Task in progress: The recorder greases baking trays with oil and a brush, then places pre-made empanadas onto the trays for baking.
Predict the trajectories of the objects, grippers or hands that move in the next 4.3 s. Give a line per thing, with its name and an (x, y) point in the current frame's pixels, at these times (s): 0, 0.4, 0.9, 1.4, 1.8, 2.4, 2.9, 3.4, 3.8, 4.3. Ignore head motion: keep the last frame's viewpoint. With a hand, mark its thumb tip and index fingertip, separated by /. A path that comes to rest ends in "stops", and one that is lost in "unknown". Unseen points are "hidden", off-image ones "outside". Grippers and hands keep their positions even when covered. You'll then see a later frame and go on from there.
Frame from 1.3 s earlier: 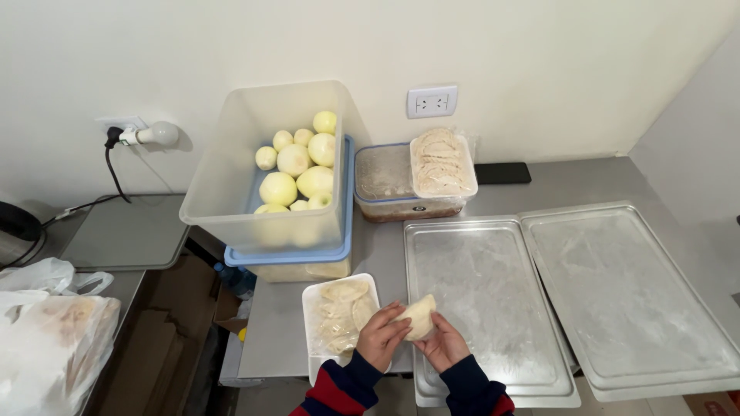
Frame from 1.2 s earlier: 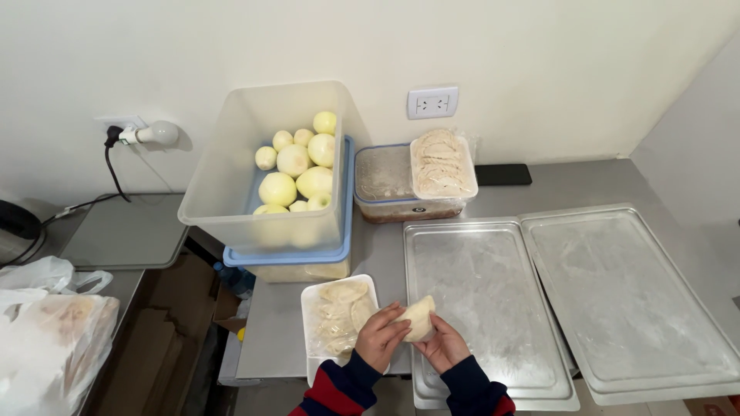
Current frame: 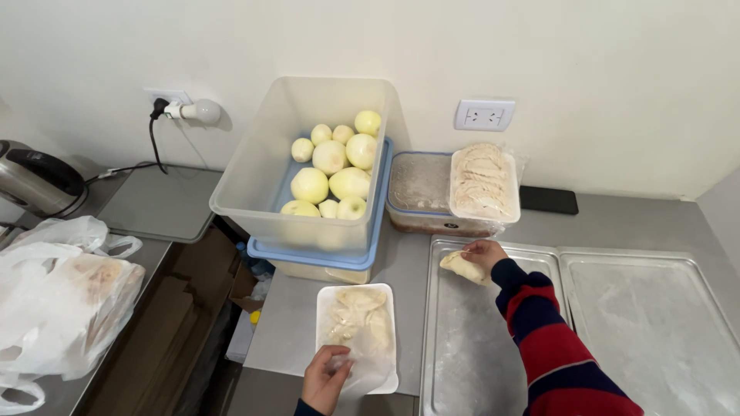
raw empanada: (346, 334) (346, 334) (346, 334) (346, 334) (346, 334) (346, 334) (346, 334) (346, 334) (346, 334) (348, 357)
clear plastic sheet: (363, 365) (362, 367) (361, 366) (353, 366) (298, 328) (296, 331) (283, 329) stops
left hand: (349, 364)/(348, 352) (348, 367)/(345, 353) (350, 365)/(348, 353) (340, 364)/(337, 350) (281, 328)/(275, 318) (284, 338)/(272, 324) (330, 373)/(323, 361) (327, 382)/(327, 360) (324, 384)/(327, 360) (324, 372)/(325, 362)
right hand: (462, 254)/(463, 251) (462, 256)/(463, 249) (462, 279)/(458, 253) (466, 280)/(459, 258) (455, 277)/(451, 254) (372, 387)/(371, 379) (373, 385)/(381, 361) (373, 395)/(370, 367) (361, 383)/(365, 371) (364, 378)/(362, 374)

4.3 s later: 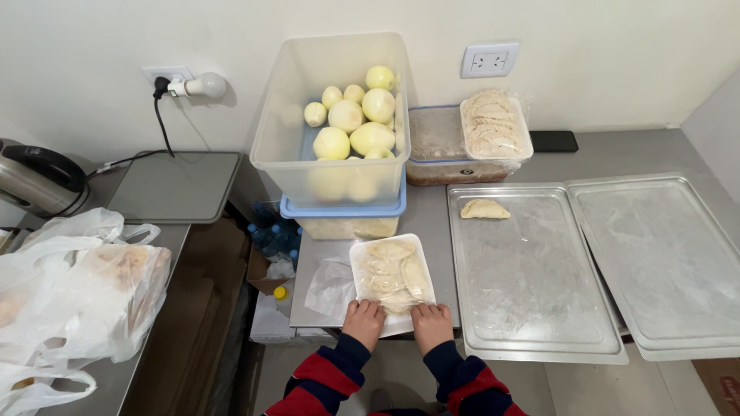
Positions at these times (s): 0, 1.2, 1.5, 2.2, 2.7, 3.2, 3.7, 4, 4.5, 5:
raw empanada: (398, 303) (426, 304) (432, 295) (449, 291) (492, 254) (488, 247) (479, 240) (477, 238) (489, 235) (489, 235)
clear plastic sheet: (398, 306) (409, 293) (420, 284) (410, 273) (389, 283) (371, 305) (377, 310) (381, 308) hidden hidden
left hand: (381, 317)/(380, 308) (412, 313)/(421, 293) (422, 307)/(426, 292) (428, 286)/(411, 262) (365, 291)/(369, 271) (366, 298)/(358, 291) (363, 312)/(365, 295) (364, 321)/(374, 309) (391, 304)/(389, 295) (394, 303)/(394, 298)
right hand: (418, 318)/(415, 314) (445, 306)/(436, 290) (453, 292)/(441, 287) (459, 283)/(454, 272) (489, 250)/(487, 234) (485, 247)/(477, 231) (488, 247)/(478, 228) (486, 245)/(476, 226) (428, 320)/(423, 315) (419, 326)/(417, 308)

